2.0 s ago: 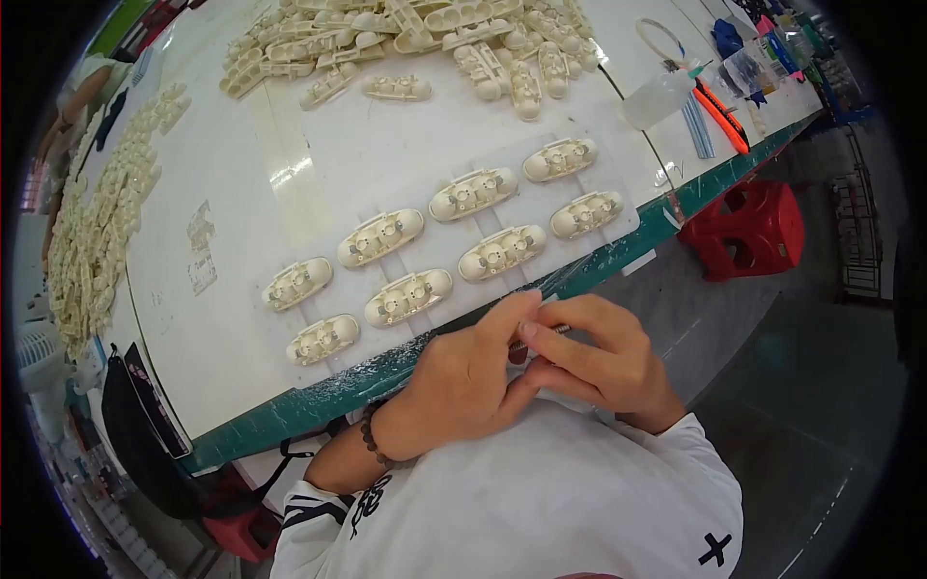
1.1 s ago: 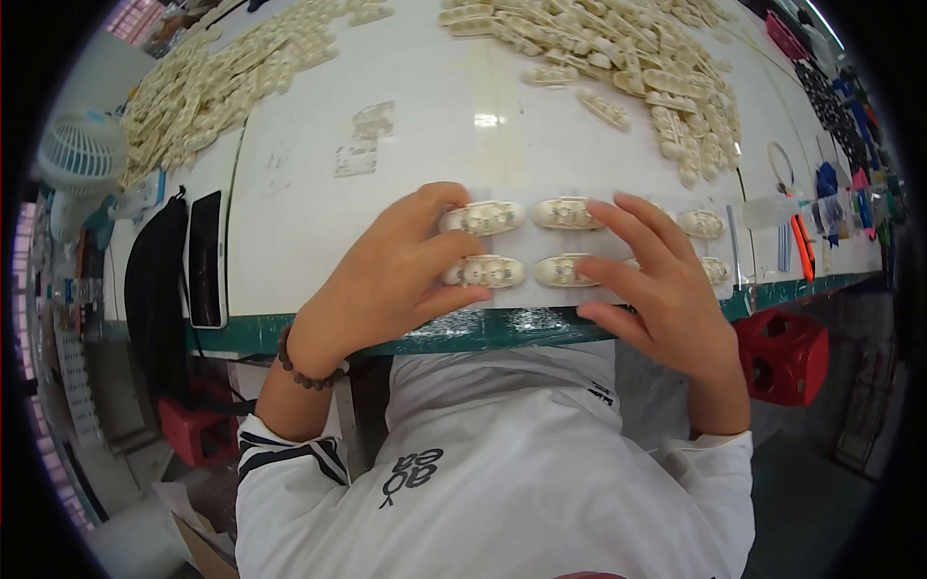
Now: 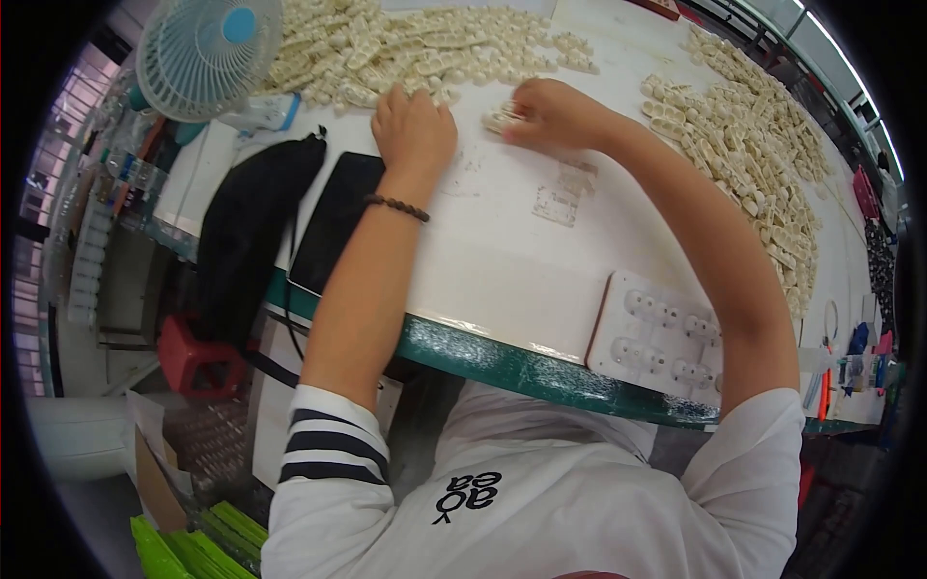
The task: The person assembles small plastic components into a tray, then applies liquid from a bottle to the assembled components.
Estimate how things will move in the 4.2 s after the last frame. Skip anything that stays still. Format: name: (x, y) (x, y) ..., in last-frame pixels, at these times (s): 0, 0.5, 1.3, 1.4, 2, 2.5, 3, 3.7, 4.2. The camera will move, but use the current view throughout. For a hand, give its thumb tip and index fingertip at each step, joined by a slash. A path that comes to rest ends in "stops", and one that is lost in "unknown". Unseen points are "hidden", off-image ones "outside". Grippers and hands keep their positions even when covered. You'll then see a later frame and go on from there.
cream plastic pod part: (439, 96) (482, 110) (482, 110) (482, 110) hidden hidden hidden hidden hidden
cream plastic pod part: (744, 347) (744, 347) (748, 350) (742, 278) hidden hidden hidden hidden hidden
cream plastic pod part: (736, 385) (736, 385) (739, 380) (736, 322) (480, 109) (524, 120) stops
cream plastic pod part: (771, 359) (771, 359) (764, 363) (772, 365) (555, 120) (528, 78) stops
cream plastic pod part: (765, 395) (765, 395) (759, 393) (765, 395) (552, 140) (525, 95) stops
bunch of cream plastic parts: hidden hidden hidden hidden (685, 118) (676, 121) (677, 211) (669, 178) (681, 177)
left hand: (442, 108)/(421, 99) (435, 112)/(424, 99) (724, 392)/(730, 367) (722, 330)/(725, 303) (486, 124)/(460, 115) (518, 119)/(500, 104) (606, 214)/(614, 190) (576, 201)/(583, 188) (600, 228)/(597, 191)
right hand: (509, 140)/(525, 122) (765, 256)/(758, 228) (749, 409)/(759, 382) (756, 410)/(769, 383) (543, 158)/(547, 133) (651, 111)/(658, 88) (685, 243)/(663, 206) (676, 219)/(669, 195) (648, 230)/(666, 224)

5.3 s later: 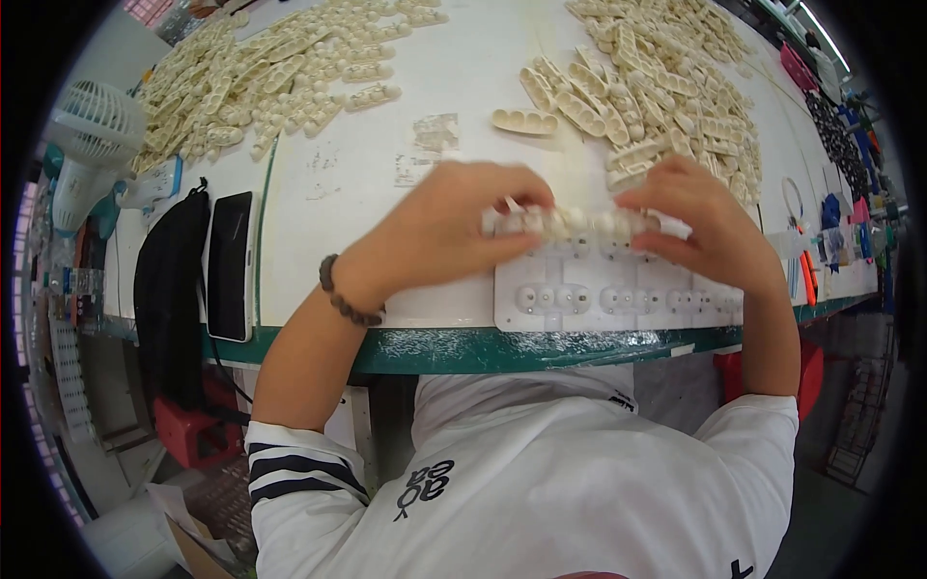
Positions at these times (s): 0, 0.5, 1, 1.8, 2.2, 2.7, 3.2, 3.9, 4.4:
cream plastic pod part: (524, 223) (473, 239) stops
cream plastic pod part: (616, 224) (559, 239) stops
cream plastic pod part: (524, 122) (524, 122) (463, 128) (475, 158) (446, 179) (557, 299) (474, 300) stops
cream plastic pod part: hidden hidden hidden (532, 170) (626, 297) (619, 301) (557, 291) stops
cream plastic pod part: hidden hidden hidden hidden (632, 176) (632, 176) (622, 165) (511, 162) (484, 162)
left hand: (524, 230)/(537, 199) (522, 151)/(531, 127) (449, 121)/(445, 116) (454, 163)/(470, 138) (437, 200)/(436, 173) (542, 319)/(545, 289) (592, 154)/(626, 156) (513, 149)/(500, 150) (491, 169)/(489, 151)
right hand: (643, 237)/(629, 202) (663, 192)/(651, 167) (530, 113)/(517, 107) (559, 183)/(540, 160) (649, 313)/(643, 289) (631, 323)/(627, 292) (618, 244)/(607, 211) (600, 174)/(589, 159) (640, 154)/(619, 137)

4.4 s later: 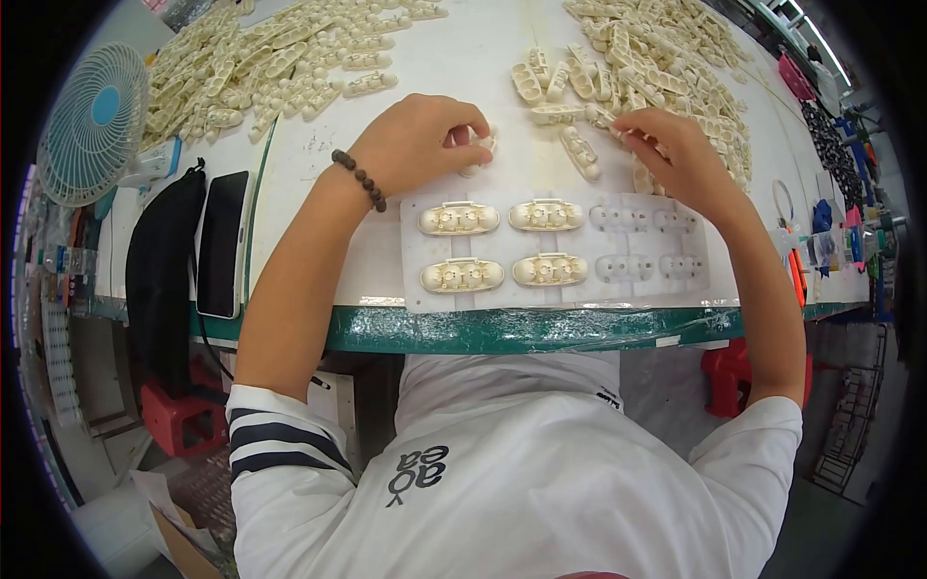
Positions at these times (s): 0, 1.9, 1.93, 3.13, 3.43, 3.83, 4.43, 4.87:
cream plastic pod part: (477, 151) (613, 294) stops
cream plastic pod part: (614, 127) (673, 306) stops
cream plastic pod part: hidden hidden hidden hidden (629, 154) (575, 147) (617, 238) (612, 245)
left hand: (483, 157)/(482, 139) (593, 313)/(601, 292) (595, 312)/(603, 292) (589, 153)/(638, 165) (604, 164)/(609, 157) (565, 162)/(563, 136) (600, 242)/(609, 221) (597, 257)/(607, 236)
right hand: (629, 146)/(609, 130) (693, 324)/(694, 304) (693, 323)/(693, 304) (721, 375)/(730, 336) (728, 379)/(739, 344) (669, 200)/(671, 183) (654, 208)/(657, 192) (701, 240)/(706, 219)

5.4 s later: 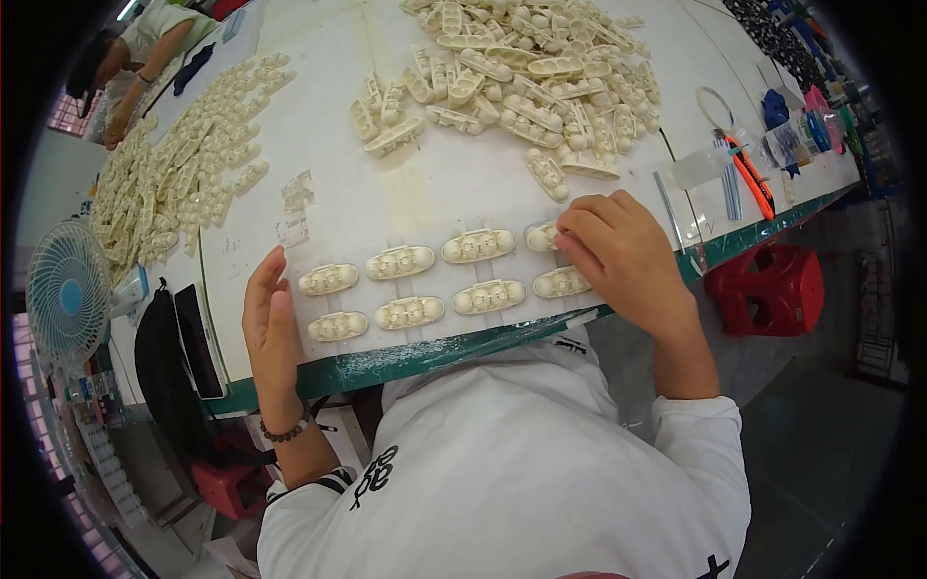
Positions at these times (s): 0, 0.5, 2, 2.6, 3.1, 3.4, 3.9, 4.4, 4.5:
cream plastic pod part: (552, 234) (580, 213) stops
thin silver metal rod: (668, 208) (670, 209) (345, 296) hidden hidden hidden hidden (366, 308) (365, 308)
clear squeeze bottle with green needle tip: (698, 166) (698, 166) (726, 169) (467, 266) (447, 270) (503, 281) (492, 287) (557, 270) (561, 269)
left hand: (286, 285)/(280, 252) (283, 303)/(296, 249) (380, 299)/(366, 269) (389, 297)/(375, 277) unknown
right hand: (564, 247)/(566, 227) (673, 221)/(684, 198) (755, 164)/(699, 145) (431, 291)/(475, 221) (421, 286)/(465, 223) (497, 292)/(527, 226) (469, 308)/(525, 232) (559, 276)/(587, 221) (555, 274)/(585, 223)

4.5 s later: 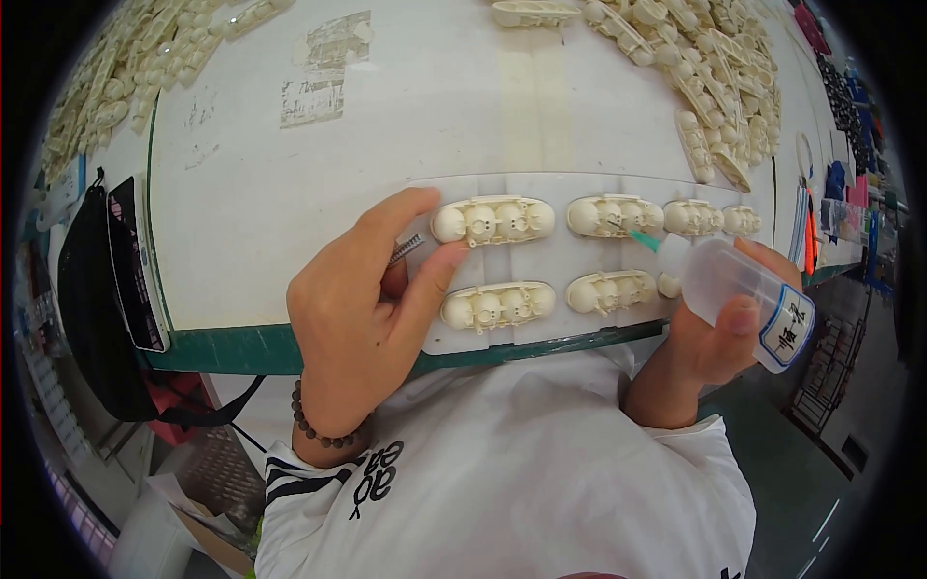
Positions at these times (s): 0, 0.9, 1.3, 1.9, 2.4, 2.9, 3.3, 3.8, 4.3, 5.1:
thin silver metal rod: (406, 248) (318, 238) (324, 227) (603, 221) (588, 236) (293, 204) (281, 213) hidden hidden hidden
clear squeeze bottle with green needle tip: (739, 295) (751, 309) (744, 304) (801, 326) (788, 320) (765, 275) (767, 280) (789, 315) (775, 300) (782, 295)
left hand: (446, 253)/(424, 204) (328, 242)/(323, 186) (339, 229)/(333, 180) (557, 239)/(583, 195) (541, 236)/(589, 201) (373, 175)/(356, 166) (306, 194)/(302, 203) (306, 195)/(308, 205) (296, 195)/(307, 204) (295, 190)/(301, 211)
right hand: (740, 302)/(746, 239) (739, 312)/(766, 257) (728, 304)/(757, 258) (815, 376)/(806, 293) (807, 362)/(797, 274) (774, 270)/(768, 232) (771, 272)/(768, 238) (796, 317)/(788, 266) (776, 285)/(784, 264) (787, 292)/(785, 267)

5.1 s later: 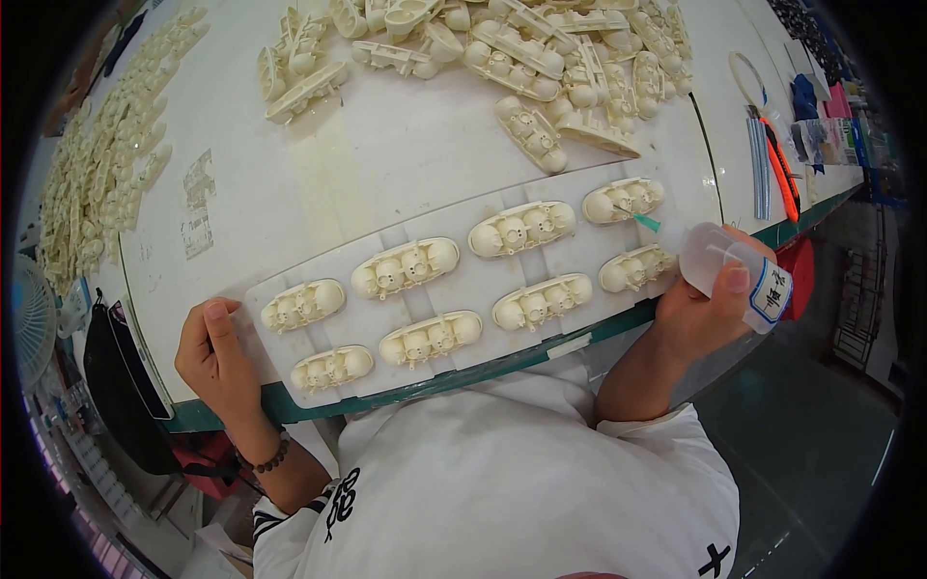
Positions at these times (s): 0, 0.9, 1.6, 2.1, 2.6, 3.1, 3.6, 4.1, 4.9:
thin silver metal rod: hidden hidden (210, 295) (225, 310) (229, 312) (226, 312) (225, 312) (217, 312) (212, 313)
clear squeeze bottle with green needle tip: (731, 272) (736, 291) (566, 443) (431, 407) (442, 407) (473, 422) (492, 439) (559, 402) (619, 401)
left hand: (210, 300)/(228, 307) (209, 302)/(227, 316) (214, 302)/(223, 294) (230, 315)/(227, 304) (237, 319)/(233, 307) (234, 316)/(230, 304) (231, 315)/(231, 304) (221, 316)/(228, 302) (218, 318)/(226, 302)
right hand: (730, 271)/(733, 233) (732, 275)/(744, 255) (565, 525)/(563, 380) (386, 443)/(424, 330) (391, 449)/(455, 321) (449, 484)/(481, 344) (490, 493)/(487, 367) (537, 428)/(575, 308) (610, 431)/(643, 330)

